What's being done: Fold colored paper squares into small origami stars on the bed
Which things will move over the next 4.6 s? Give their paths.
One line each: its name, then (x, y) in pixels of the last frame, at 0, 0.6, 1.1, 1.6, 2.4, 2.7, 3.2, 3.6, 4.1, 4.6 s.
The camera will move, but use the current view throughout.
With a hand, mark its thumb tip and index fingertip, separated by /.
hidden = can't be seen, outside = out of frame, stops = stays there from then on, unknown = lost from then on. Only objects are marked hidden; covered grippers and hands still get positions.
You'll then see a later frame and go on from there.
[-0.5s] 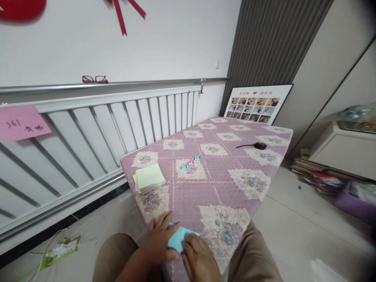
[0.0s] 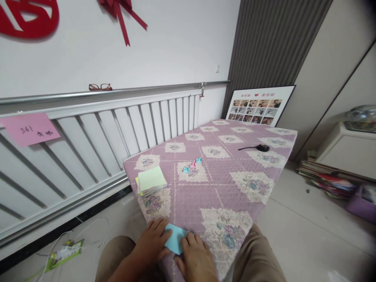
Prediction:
light blue origami paper: (176, 238) (182, 235) (188, 219) (187, 223) (187, 237) (185, 243) (185, 243) (184, 239) stops
left hand: (166, 249)/(172, 232) (177, 245)/(177, 243) (168, 234)/(171, 229) (187, 233)/(187, 238) (183, 235)/(183, 231) (180, 244)/(176, 219) (177, 247)/(183, 245) (179, 253)/(181, 257) (177, 248)/(179, 254) (177, 249)/(178, 253)
right hand: (179, 255)/(180, 246) (185, 249)/(182, 248) (194, 228)/(196, 238) (190, 233)/(189, 245) (199, 249)/(189, 237) (196, 254)/(190, 253) (200, 256)/(191, 253) (195, 246)/(196, 249) (195, 240)/(199, 246) (194, 239)/(199, 245)

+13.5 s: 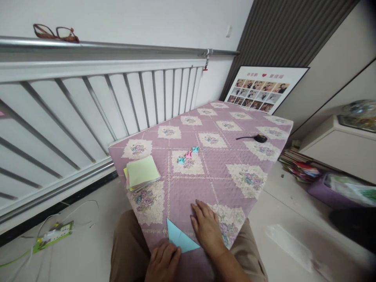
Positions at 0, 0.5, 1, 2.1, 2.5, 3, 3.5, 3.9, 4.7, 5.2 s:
light blue origami paper: (180, 239) (177, 238) (175, 239) (184, 245) (184, 245) (184, 249) (192, 257) (190, 260) (197, 261) (202, 274)
left hand: (171, 260)/(180, 250) (169, 252)/(174, 247) (168, 253)/(168, 228) (184, 250)/(188, 249) (189, 251)/(191, 250) (190, 254)/(194, 252) (193, 267)/(196, 270) (178, 252)/(181, 260) (188, 265)/(186, 231) (194, 281)/(204, 250)
right hand: (195, 217)/(192, 206) (184, 242)/(182, 234) (184, 241)/(181, 236) (201, 246)/(196, 242) (204, 253)/(198, 249) (198, 263)/(196, 263) (202, 262)/(197, 267) outside/(194, 269) (200, 268)/(199, 278) (205, 275)/outside

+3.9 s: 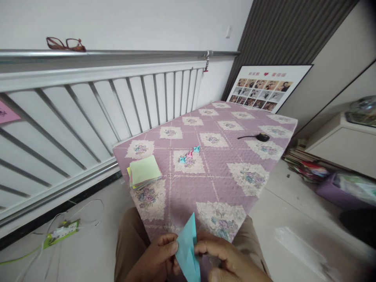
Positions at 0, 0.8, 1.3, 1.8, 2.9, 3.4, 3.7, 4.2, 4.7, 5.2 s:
light blue origami paper: (189, 249) (195, 251) (199, 261) (198, 249) (197, 223) (196, 230) (197, 231) (200, 230) (199, 234) (200, 247)
left hand: (177, 243)/(181, 251) (186, 254)/(185, 225) (192, 268)/(202, 240) (189, 252)/(181, 249) (195, 237)/(193, 238) unknown
right hand: (204, 275)/(191, 256) (197, 256)/(196, 265) (201, 261)/(198, 270) (207, 255)/(211, 261) (199, 227)/(202, 235) (200, 224)/(209, 238) (202, 224)/(209, 238) (204, 225)/(208, 238) (201, 225)/(204, 216) (195, 230)/(200, 236)

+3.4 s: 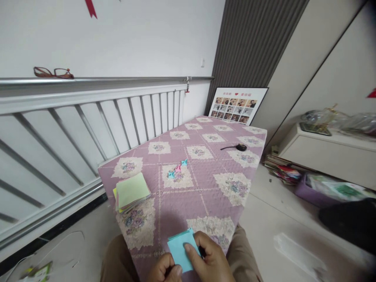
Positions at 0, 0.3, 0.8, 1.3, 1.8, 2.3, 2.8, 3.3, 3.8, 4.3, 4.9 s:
light blue origami paper: (183, 250) (184, 251) (188, 250) (186, 254) (187, 269) (186, 258) (185, 259) (187, 259) (187, 264) (187, 265) (187, 269)
right hand: (186, 242)/(196, 257) (189, 243)/(197, 258) (190, 243)/(196, 258) (187, 244)/(190, 233) (181, 251)/(186, 257) (184, 236)/(190, 249) (185, 235)/(190, 249) (185, 236)/(190, 248) (183, 242)/(188, 252) (182, 241)/(183, 233) (181, 242)/(187, 256)

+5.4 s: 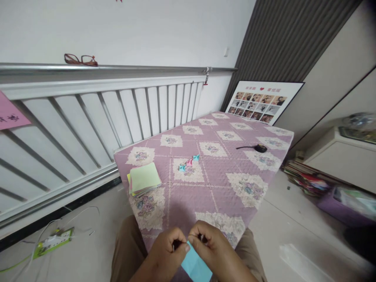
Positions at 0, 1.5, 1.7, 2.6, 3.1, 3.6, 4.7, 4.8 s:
light blue origami paper: (196, 263) (187, 234) (189, 235) (187, 238) (186, 232) (187, 234) (188, 238) (189, 239)
left hand: (184, 247)/(183, 250) (192, 239)/(187, 241) (193, 239)/(189, 240) (192, 241)/(190, 236) (189, 233)/(187, 234) (177, 218)/(175, 234) (180, 232)/(180, 233) (179, 234)/(180, 235)
right hand: (191, 236)/(192, 246) (199, 240)/(205, 253) (200, 236)/(201, 247) (200, 224)/(199, 236) (192, 229)/(190, 238) (191, 233)/(196, 248) (196, 232)/(195, 232) (196, 234)/(195, 234)

